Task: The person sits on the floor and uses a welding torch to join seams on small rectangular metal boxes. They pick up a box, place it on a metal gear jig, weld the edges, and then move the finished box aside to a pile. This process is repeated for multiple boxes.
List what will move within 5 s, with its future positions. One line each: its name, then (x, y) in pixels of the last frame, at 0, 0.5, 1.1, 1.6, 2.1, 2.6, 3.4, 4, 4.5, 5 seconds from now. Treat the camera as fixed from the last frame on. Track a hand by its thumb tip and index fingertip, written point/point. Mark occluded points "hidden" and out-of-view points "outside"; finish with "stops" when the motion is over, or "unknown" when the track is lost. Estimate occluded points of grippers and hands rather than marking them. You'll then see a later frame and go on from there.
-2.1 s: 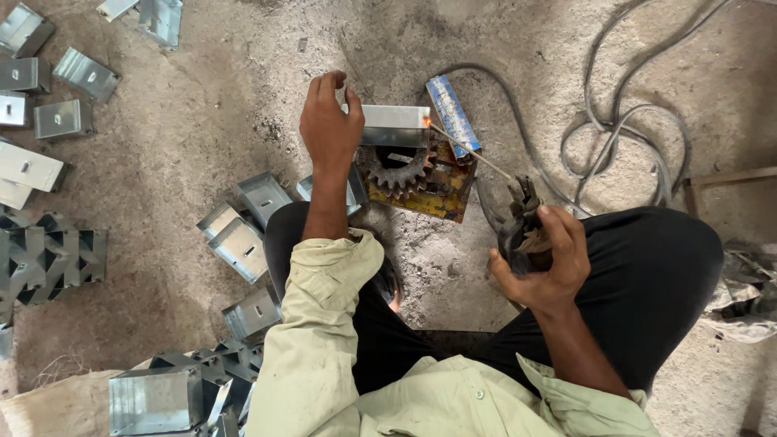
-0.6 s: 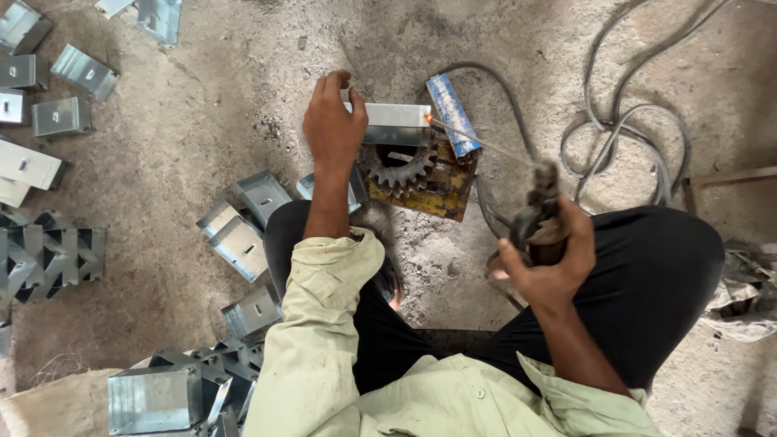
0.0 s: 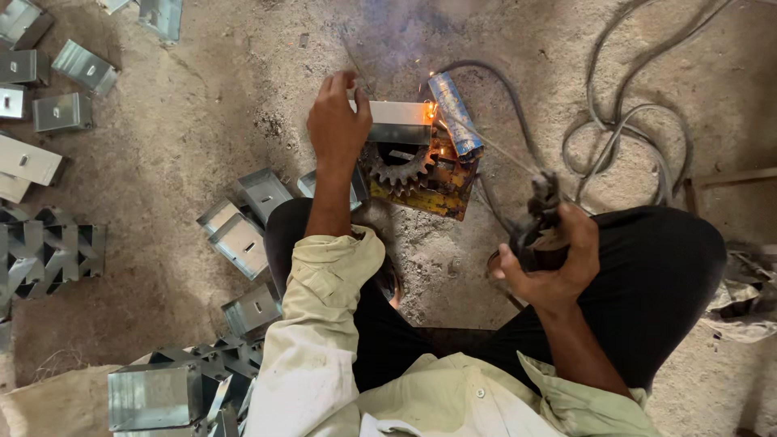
welding electrode holder with rod: (540, 225) (534, 226) (533, 223) (544, 221) (597, 212) (592, 203) (594, 202) (580, 193) (585, 197) (587, 193)
rectangular sheet metal box: (396, 121) (396, 121) (396, 121) (396, 121) (396, 121) (390, 120) (54, 91) hidden hidden hidden
left hand: (358, 90)/(354, 75) (356, 90)/(351, 73) (356, 90)/(350, 76) (355, 87)/(348, 74) (362, 83)/(355, 95) (396, 113)/(401, 121) (32, 155)/(41, 124) (343, 301)/(342, 298) (345, 306)/(332, 300) (347, 269)/(327, 268)
right hand: (510, 247)/(566, 210) (501, 245)/(552, 206) (501, 245)/(551, 209) (510, 245)/(565, 206) (546, 230)/(630, 206) (546, 222)/(629, 196) (565, 214)/(618, 191) (589, 182)/(565, 178) (607, 170)/(575, 167) (620, 187)/(579, 195)

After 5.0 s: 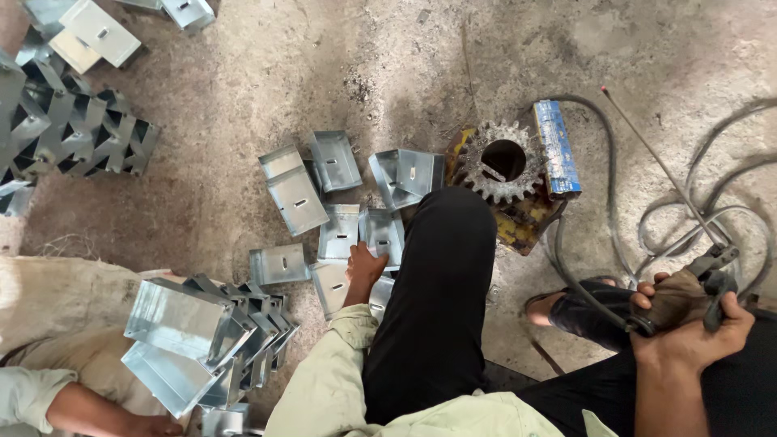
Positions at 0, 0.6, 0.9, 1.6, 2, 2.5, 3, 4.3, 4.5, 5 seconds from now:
welding electrode holder with rod: (686, 291) (676, 296) (680, 286) (679, 305) (674, 300) (670, 299) (675, 297) (666, 291) (671, 292) (679, 305)
rectangular sheet metal box: (382, 235) (357, 243) (318, 212) (330, 205) (279, 247) (280, 218) (318, 246) (343, 287) (279, 298) (466, 142)
rectangular sheet metal box: hidden (351, 217) (321, 188) (330, 157) (295, 209) (301, 196) (303, 204) (324, 210) (329, 203) (343, 186)
left hand: (385, 256)/(365, 247) (337, 248)/(340, 250) (326, 241)/(324, 226) (330, 232)/(326, 222) (265, 266)/(277, 274) (265, 247)/(272, 245) (318, 252)/(334, 258) (312, 327)/(321, 320) (284, 331)/(296, 321) (421, 138)/(419, 139)
right hand: (730, 301)/(675, 289) (721, 299)/(668, 288) (680, 298)/(690, 276) (641, 302)/(690, 291) (638, 301)/(688, 288) (644, 301)/(683, 289) (647, 298)/(683, 287) (647, 292)/(673, 277) (650, 293)/(681, 275) (662, 303)/(690, 294)

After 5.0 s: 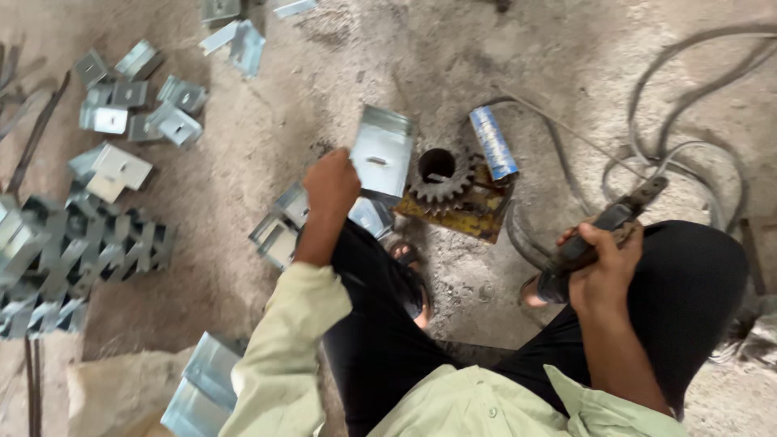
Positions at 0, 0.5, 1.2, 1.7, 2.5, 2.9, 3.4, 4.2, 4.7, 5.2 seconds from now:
welding electrode holder with rod: (603, 226) (589, 227) (556, 231) (553, 234) (553, 234) (552, 234) (571, 237) (577, 239) (575, 237) (558, 241)
rectangular sheet metal box: (381, 153) (427, 145) (421, 149) (426, 147) (427, 144) (427, 147) (424, 148) (414, 151) (419, 155) (435, 153)
rectangular sheet metal box: (294, 224) (300, 204) stops
left hand: (346, 163)/(346, 164) (407, 142)/(409, 135) (418, 185)/(417, 148) (426, 174)/(427, 160) (432, 184)/(430, 173) (430, 186)/(429, 171) (431, 178)/(426, 165) (420, 155)/(404, 129) (413, 158)/(425, 147) (418, 156)/(425, 134)
right hand: (586, 229)/(611, 213) (553, 239)/(619, 214) (521, 250)/(575, 213) (523, 257)/(572, 218) (523, 257)/(573, 216) (526, 260)/(571, 220) (532, 258)/(599, 225) (538, 256)/(604, 224) (538, 260)/(602, 225) (527, 261)/(579, 228)

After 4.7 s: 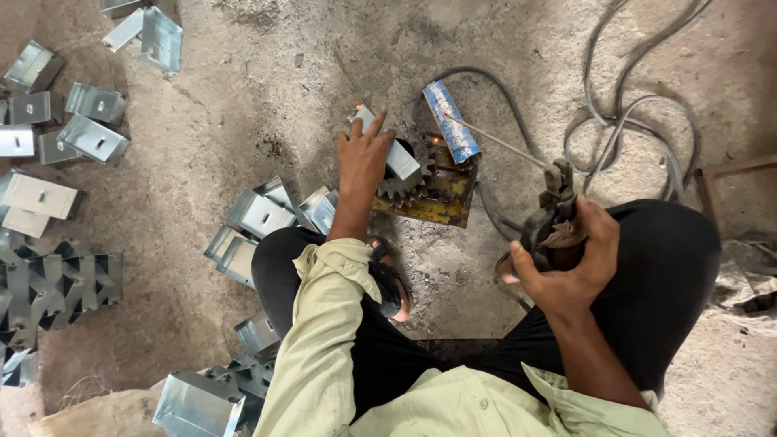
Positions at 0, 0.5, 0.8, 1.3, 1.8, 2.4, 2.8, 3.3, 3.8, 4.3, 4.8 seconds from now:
welding electrode holder with rod: (556, 216) (539, 222) (538, 223) (538, 221) (534, 218) (535, 220) (530, 219) (544, 214) (552, 216) (549, 219) (537, 223)
rectangular sheet metal box: (385, 143) (401, 139) (403, 143) (403, 143) (403, 143) (403, 143) (403, 143) (403, 143) (396, 150) (409, 165) (393, 134)
left hand: (379, 145)/(390, 132) (384, 142)/(388, 117) (388, 135)/(379, 101) (359, 116)/(349, 95) (359, 115)/(350, 96) (358, 113)/(351, 98) (357, 112)/(349, 95) (407, 135)/(382, 92) (416, 167)/(413, 158) (379, 152)/(382, 151) (393, 148)/(394, 140)
right hand: (520, 243)/(582, 201) (510, 245)/(559, 206) (508, 243)/(560, 204) (507, 240)/(559, 202) (503, 239)/(553, 198) (505, 242)/(555, 202) (504, 242)/(553, 202) (514, 239)/(571, 201) (516, 239)/(578, 202) (515, 245)/(573, 206) (507, 244)/(558, 206)

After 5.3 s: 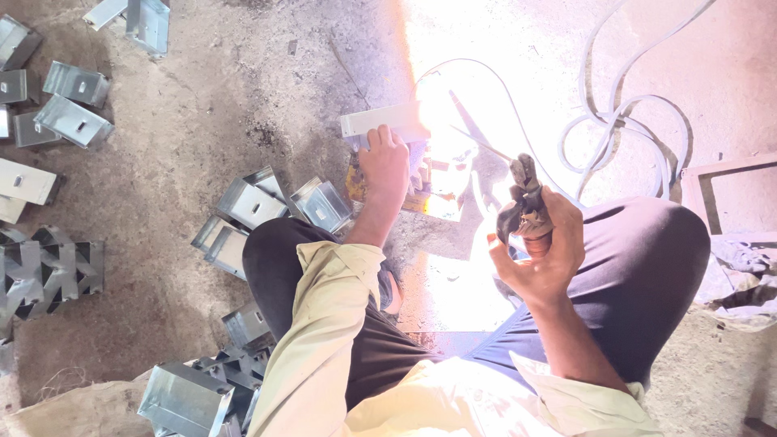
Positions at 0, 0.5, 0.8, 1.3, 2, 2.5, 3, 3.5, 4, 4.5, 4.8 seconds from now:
welding electrode holder with rod: (526, 209) (527, 207) (525, 204) (526, 208) (523, 207) (531, 206) (537, 206) (549, 210) (518, 215) stops
rectangular sheet metal box: (381, 126) (385, 122) (383, 123) (383, 124) (385, 126) (380, 125) (381, 125) (380, 91) (390, 145) stops
left hand: (395, 149)/(388, 135) (395, 158)/(388, 139) (397, 158)/(390, 133) (398, 159)/(387, 130) (400, 155)/(390, 131) (412, 148)/(389, 130) (390, 124)/(392, 137) (358, 108)/(365, 101) (375, 130)/(386, 124) (370, 112)/(369, 97) (348, 101)/(346, 95)
right hand: (493, 235)/(545, 194) (496, 232)/(549, 191) (493, 231)/(542, 188) (498, 228)/(548, 189) (494, 228)/(542, 188) (501, 227)/(556, 188) (500, 227)/(558, 188) (507, 229)/(574, 193) (486, 234)/(538, 195) stops

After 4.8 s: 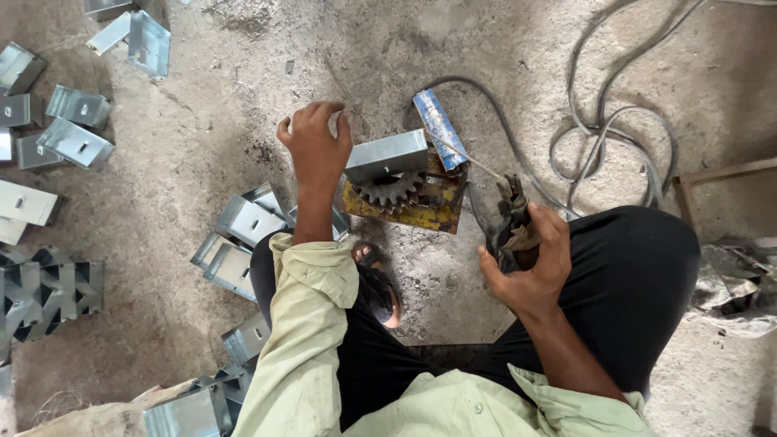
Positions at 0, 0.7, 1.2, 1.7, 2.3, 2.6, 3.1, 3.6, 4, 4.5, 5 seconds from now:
welding electrode holder with rod: (515, 226) (517, 224) (525, 214) (532, 227) (510, 234) (514, 232) (510, 232) (510, 231) (514, 229) (521, 229) (534, 219)
left hand: (343, 116)/(342, 110) (340, 113)/(338, 109) (342, 114)/(340, 108) (341, 114)/(339, 109) (340, 112)/(340, 108) (337, 108)/(331, 100) (339, 113)/(338, 107) (339, 111)/(339, 107) (340, 109)/(338, 102) (312, 108)/(288, 90) (379, 170)/(380, 158)
right hand: (487, 245)/(532, 206) (489, 243)/(532, 205) (493, 239)/(547, 197) (495, 241)/(539, 214) (481, 248)/(517, 211) (484, 249)/(522, 212) (483, 247)/(520, 209) (484, 246)/(518, 212) (486, 245)/(519, 213) (489, 245)/(527, 210) (496, 236)/(547, 202)

